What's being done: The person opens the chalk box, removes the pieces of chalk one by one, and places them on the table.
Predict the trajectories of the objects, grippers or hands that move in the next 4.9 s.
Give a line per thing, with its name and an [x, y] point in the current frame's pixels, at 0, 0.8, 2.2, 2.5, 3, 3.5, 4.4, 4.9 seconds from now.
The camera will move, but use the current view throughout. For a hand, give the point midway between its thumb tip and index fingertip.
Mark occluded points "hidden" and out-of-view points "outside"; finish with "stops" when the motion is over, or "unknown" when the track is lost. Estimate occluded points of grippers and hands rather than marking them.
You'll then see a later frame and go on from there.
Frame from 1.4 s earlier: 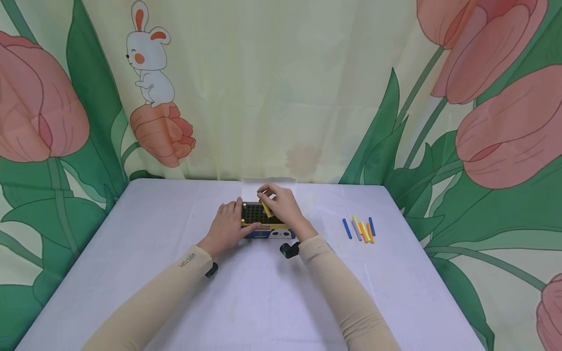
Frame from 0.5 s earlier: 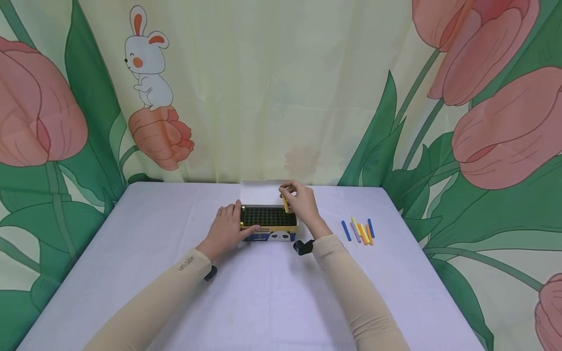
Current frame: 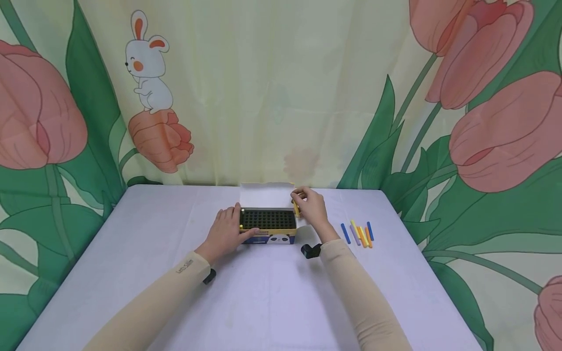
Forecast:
golden yellow chalk stick: [296, 208] [310, 212] [326, 219] [330, 223] [334, 229] [340, 232] stops
right hand: [295, 194] [310, 198] [326, 206] [330, 211] [335, 217] [338, 220] [345, 221] [343, 219]

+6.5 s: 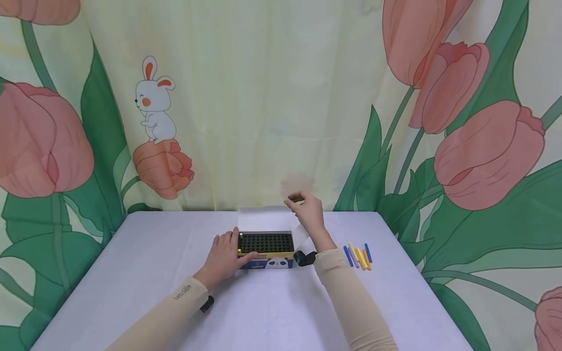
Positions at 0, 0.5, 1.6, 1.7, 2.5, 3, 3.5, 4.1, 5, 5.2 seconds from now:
bright yellow chalk stick: [240, 251] [240, 251] [240, 251] [240, 251] [240, 248] [240, 247] [242, 243] [248, 237] [261, 226] [271, 220]
right hand: [289, 199] [259, 222] [241, 252] [240, 252] [241, 248] [242, 246] [244, 241] [253, 227] [267, 215] [277, 208]

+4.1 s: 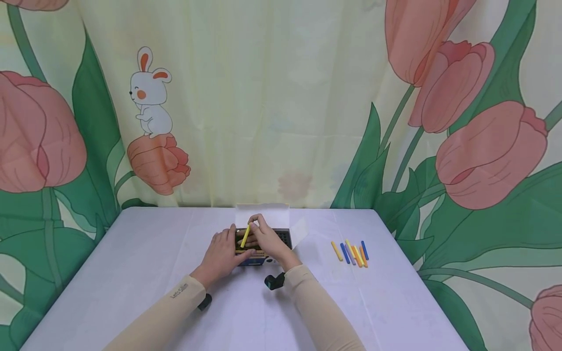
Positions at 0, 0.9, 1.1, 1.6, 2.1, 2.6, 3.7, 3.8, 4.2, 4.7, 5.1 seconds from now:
bright yellow chalk stick: [246, 235] [259, 224] [269, 218] [295, 210] [321, 214] [328, 232] [332, 243] [335, 244] [336, 242] [342, 249] [342, 249]
right hand: [250, 225] [265, 212] [275, 206] [301, 200] [327, 204] [331, 223] [338, 245] [340, 245] [341, 244] [332, 222] [305, 200]

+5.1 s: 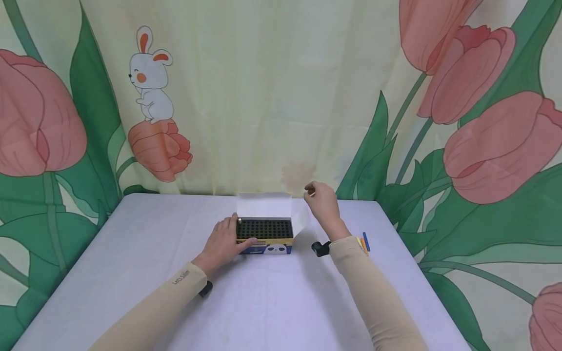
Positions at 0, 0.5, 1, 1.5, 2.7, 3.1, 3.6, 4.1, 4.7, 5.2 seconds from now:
pale green chalk stick: [240, 220] [240, 220] [240, 220] [238, 220] [239, 213] [239, 210] [243, 208] [259, 202] [286, 201] [309, 212]
right hand: [308, 192] [259, 209] [244, 223] [241, 222] [240, 211] [241, 205] [248, 199] [267, 190] [293, 190] [313, 200]

